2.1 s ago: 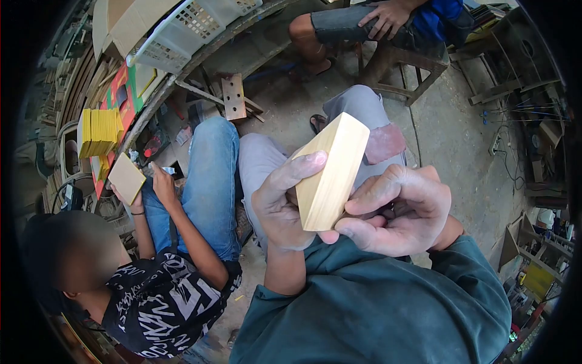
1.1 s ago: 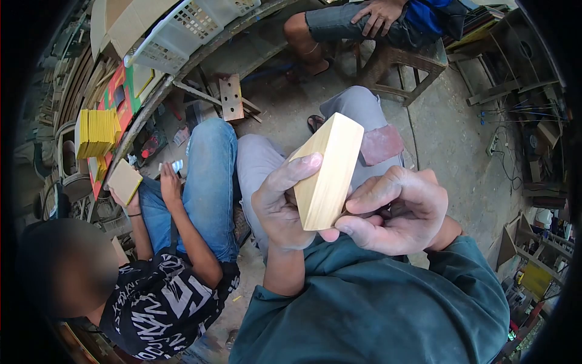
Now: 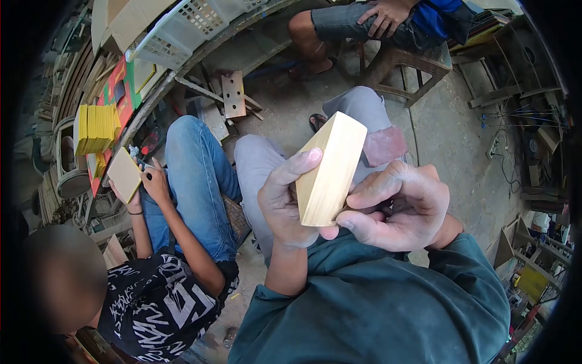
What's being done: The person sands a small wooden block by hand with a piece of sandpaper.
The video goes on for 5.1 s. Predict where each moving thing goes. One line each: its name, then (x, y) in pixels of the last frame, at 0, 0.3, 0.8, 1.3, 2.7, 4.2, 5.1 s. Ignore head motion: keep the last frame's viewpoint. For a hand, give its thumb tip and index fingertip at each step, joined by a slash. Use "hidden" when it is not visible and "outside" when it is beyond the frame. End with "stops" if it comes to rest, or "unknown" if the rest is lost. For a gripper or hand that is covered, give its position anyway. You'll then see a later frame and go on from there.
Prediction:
small triangular wooden block: (330, 169) (328, 165) (315, 148) (309, 150) (268, 126) (275, 134) (265, 133)
piece of sandpaper: (385, 146) (385, 146) (385, 146) (385, 146) hidden hidden (269, 130)
left hand: (336, 243)/(300, 151) (337, 241)/(299, 145) (327, 230)/(290, 132) (321, 220)/(288, 138) (255, 115)/(264, 119) (258, 126)/(268, 119) (256, 125)/(262, 124)
right hand: (344, 221)/(358, 205) (343, 215)/(355, 202) (334, 201)/(343, 180) (328, 200)/(339, 183) (233, 47)/(235, 33) (287, 120)/(275, 105) (281, 141)/(265, 119)

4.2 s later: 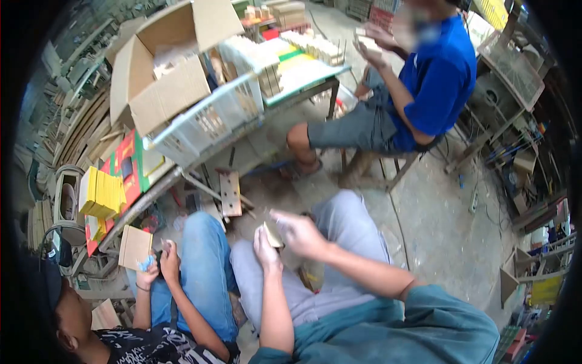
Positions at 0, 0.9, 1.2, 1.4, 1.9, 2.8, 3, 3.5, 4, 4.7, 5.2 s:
small triangular wooden block: (272, 236) (262, 234) (261, 237) hidden hidden hidden (263, 240) (264, 239) (270, 222) (282, 228) (277, 212)
piece of sandpaper: hidden (269, 233) (266, 235) (267, 234) (265, 234) (266, 234) (265, 231) (267, 232) (300, 222) (312, 229) (320, 234)
left hand: (258, 229)/(266, 223) (255, 227)/(260, 226) (256, 229)/(264, 223) (253, 228)/(261, 222) (252, 231)/(260, 226) (252, 228)/(260, 222) (253, 228)/(261, 223) (255, 227)/(266, 223) (257, 217)/(264, 215) (280, 219)/(281, 221) (275, 207)/(276, 207)
right hand: (284, 226)/(274, 214) (277, 241)/(263, 222) (268, 240)/(259, 225) (270, 242)/(260, 226) (267, 239)/(257, 227) (271, 244)/(261, 229) (271, 240)/(263, 223) (274, 240)/(264, 223) (295, 220)/(293, 212) (330, 278)/(332, 278) (314, 226)/(318, 229)

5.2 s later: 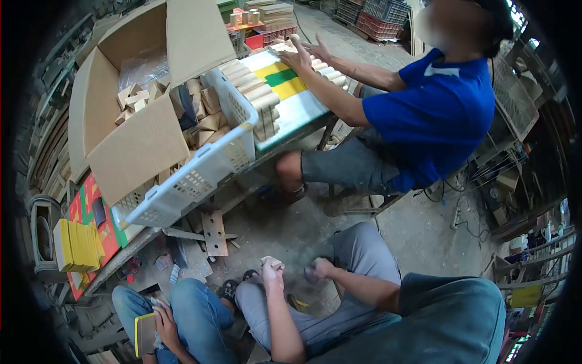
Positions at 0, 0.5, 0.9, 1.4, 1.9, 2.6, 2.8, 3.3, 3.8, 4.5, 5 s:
small triangular wooden block: (270, 262) (288, 273) (285, 272) (280, 270) (275, 269) (268, 271) (273, 266) (289, 262) (277, 265) (285, 267) (285, 267)
piece of sandpaper: (312, 273) (301, 276) (289, 271) (286, 272) (301, 244) (283, 277) (300, 270) (295, 255) (289, 267) (293, 255) (293, 256)
left hand: (267, 257)/(268, 257) (283, 264)/(289, 263) (280, 263)/(287, 262) (275, 264)/(283, 264) (264, 264)/(270, 259) (260, 265)/(263, 257) (260, 263)/(261, 257) (298, 262)/(293, 252) (285, 261)/(279, 254) (293, 265)/(287, 257) (291, 264)/(287, 256)
right hand: (308, 271)/(312, 272) (309, 281)/(295, 269) (296, 278)/(287, 262) (292, 280)/(283, 265) (311, 256)/(298, 238) (297, 287)/(276, 274) (313, 286)/(289, 272) (301, 263)/(291, 245) (293, 273)/(286, 255) (302, 268)/(291, 252) (301, 268)/(291, 251)

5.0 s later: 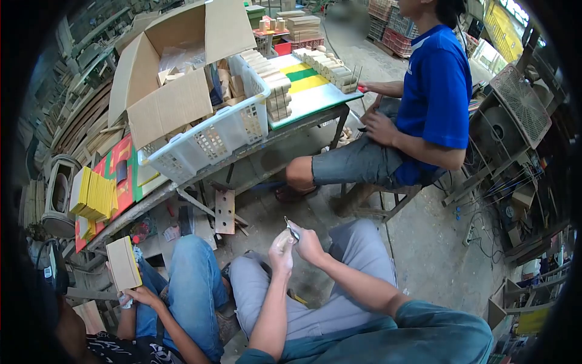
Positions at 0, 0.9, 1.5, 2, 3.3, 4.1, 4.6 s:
small triangular wooden block: (283, 240) (280, 239) (274, 240) (278, 239) (276, 242) (270, 242) (269, 241)
piece of sandpaper: (292, 230) (291, 235) (287, 238) (289, 233) (286, 233) (283, 238) (280, 241)
left hand: (289, 238)/(287, 230) (286, 237)/(284, 230) (282, 237)/(279, 230) (284, 237)/(284, 231) (282, 240)/(280, 232) (280, 239)/(277, 231) (277, 237)/(274, 230)
right hand: (298, 243)/(291, 226) (292, 243)/(286, 228) (293, 246)/(286, 228) (296, 245)/(287, 227) (294, 245)/(283, 225) (290, 246)/(281, 228) (290, 250)/(278, 231)

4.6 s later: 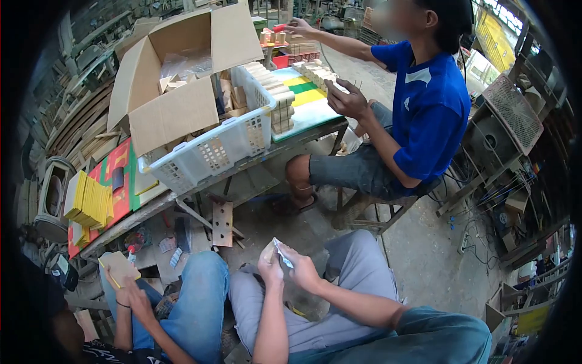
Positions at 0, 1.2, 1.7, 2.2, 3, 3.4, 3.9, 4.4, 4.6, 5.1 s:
small triangular wooden block: (270, 253) (268, 261) (272, 260) (273, 261) (275, 264) (264, 263) (262, 262) (264, 263) (274, 263) (272, 264)
piece of sandpaper: (283, 253) (284, 259) (284, 255) (282, 252) (282, 255) (279, 264) (278, 264) (278, 262) (282, 253) (281, 253)
left hand: (279, 249)/(275, 242) (279, 257)/(275, 249) (278, 258)/(275, 251) (277, 259)/(276, 252) (280, 262)/(275, 254) (275, 260)/(269, 251) (275, 260)/(270, 250) (274, 259)/(269, 250) (283, 262)/(276, 253) (280, 260)/(275, 251)
right hand: (292, 261)/(281, 243) (290, 266)/(281, 251) (292, 267)/(280, 250) (288, 260)/(279, 243) (288, 263)/(277, 247) (286, 272)/(277, 255) (287, 272)/(276, 258) (285, 271)/(275, 256) (292, 263)/(279, 244) (287, 262)/(278, 246)

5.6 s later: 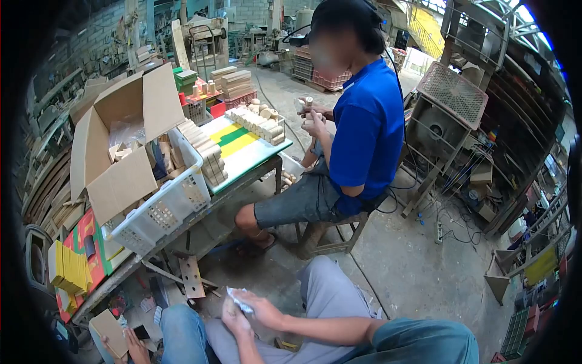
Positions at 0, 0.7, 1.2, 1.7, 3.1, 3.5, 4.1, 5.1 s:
small triangular wooden block: (230, 308) (232, 306) (234, 304) (230, 307) (209, 279) (215, 285) (235, 304) (240, 304)
piece of sandpaper: (240, 300) (240, 298) (241, 293) (238, 300) (231, 255) (255, 255) (273, 295) (266, 292)
left hand: (238, 298)/(233, 292) (237, 301)/(232, 294) (237, 300)/(233, 292) (237, 301)/(230, 293) (208, 274)/(205, 274) (215, 281)/(218, 281) (236, 302)/(233, 298) (242, 301)/(239, 300)
right hand: (247, 306)/(236, 293) (249, 304)/(235, 291) (255, 303)/(236, 288) (248, 308)/(232, 294) (223, 245)/(234, 251) (250, 250)/(256, 262) (276, 292)/(274, 290) (267, 291)/(266, 290)

